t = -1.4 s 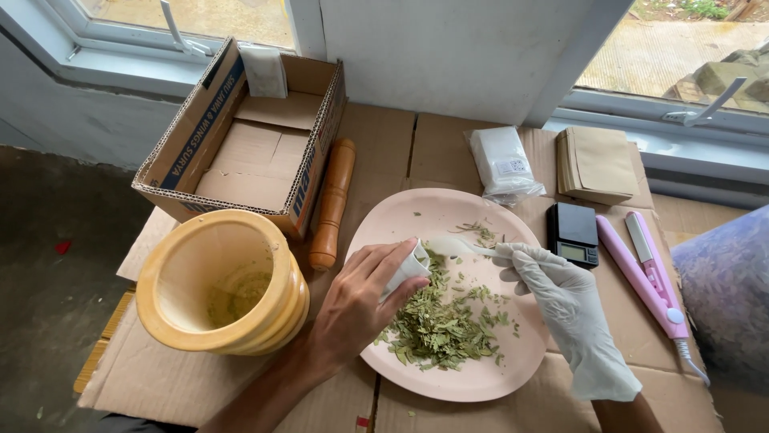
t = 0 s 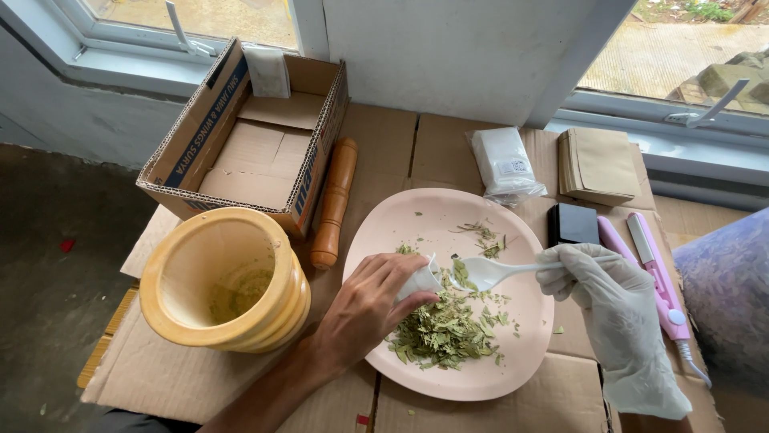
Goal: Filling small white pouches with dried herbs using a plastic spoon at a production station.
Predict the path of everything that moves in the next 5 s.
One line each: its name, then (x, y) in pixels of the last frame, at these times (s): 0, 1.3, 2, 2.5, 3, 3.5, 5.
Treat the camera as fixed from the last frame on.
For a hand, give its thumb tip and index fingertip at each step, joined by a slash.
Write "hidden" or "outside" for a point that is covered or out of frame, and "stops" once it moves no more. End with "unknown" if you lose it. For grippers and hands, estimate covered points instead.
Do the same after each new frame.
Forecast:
white plastic spoon: (505, 271) (486, 301) (529, 295) (503, 304) (509, 282) (494, 276) (488, 280)
small white pouch: (418, 281) (441, 300) (428, 284) (421, 284) (426, 286) stops
left hand: (435, 304)/(427, 262) (455, 325)/(447, 274) (439, 306)/(435, 260) (437, 303)/(431, 258) (440, 306)/(436, 261) (440, 307)/(437, 262) (444, 311)/(439, 262)
right hand: (566, 248)/(546, 258) (508, 302)/(494, 299) (603, 246)/(567, 267) (527, 257)/(512, 289) (551, 246)/(529, 266) (533, 253)/(513, 262) (532, 273)/(518, 272)

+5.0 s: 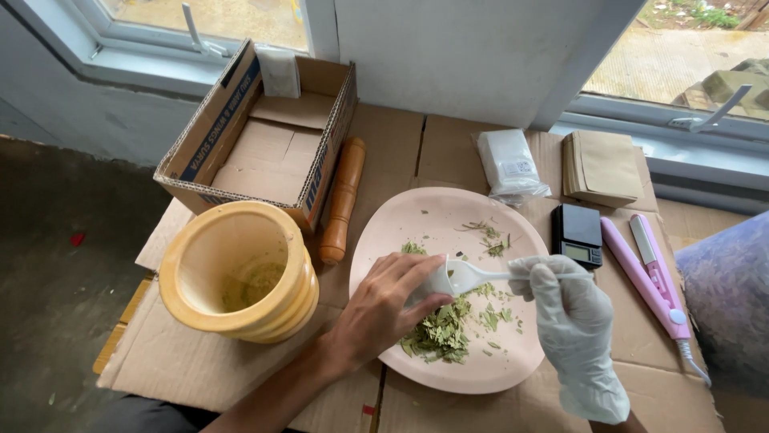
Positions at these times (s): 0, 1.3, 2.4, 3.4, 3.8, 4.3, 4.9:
white plastic spoon: (493, 277) (521, 273) (503, 290) (523, 273) (507, 278) (495, 285) (517, 275)
small white pouch: (435, 281) (450, 290) (451, 303) (450, 296) stops
left hand: (450, 305)/(445, 257) (438, 284)/(439, 274) (444, 293)/(444, 286) (442, 285)/(444, 280) (436, 275)/(434, 273) (434, 274)/(434, 271) (438, 278)/(438, 275)
right hand: (536, 270)/(522, 269) (566, 263)/(543, 260) (534, 280)/(517, 277) (568, 264)/(548, 263) (555, 269)/(531, 269) (540, 280)/(518, 275) (559, 262)/(536, 262)

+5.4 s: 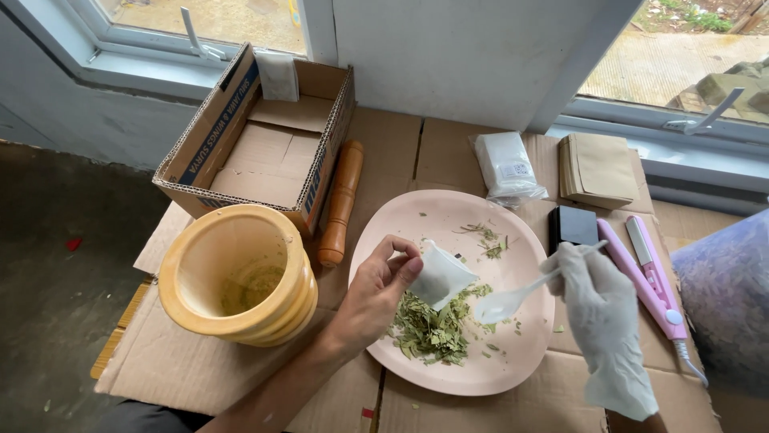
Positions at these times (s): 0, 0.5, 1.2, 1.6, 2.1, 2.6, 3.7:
white plastic spoon: (526, 290) (518, 308) (497, 324) stops
small white pouch: (440, 277) (436, 264) (448, 277) (456, 279) stops
left hand: (420, 263)/(423, 263) (426, 269)/(429, 263) (441, 290)/(440, 284) (442, 288)/(442, 283) (446, 297)/(450, 281) (442, 293)/(446, 288) (454, 301)/(457, 294)
right hand: (565, 251)/(542, 271) (543, 273)/(551, 310) (464, 295)/(460, 288) (480, 288)/(480, 271) (474, 292)/(474, 283) (466, 301)/(466, 277) (485, 286)/(487, 278)

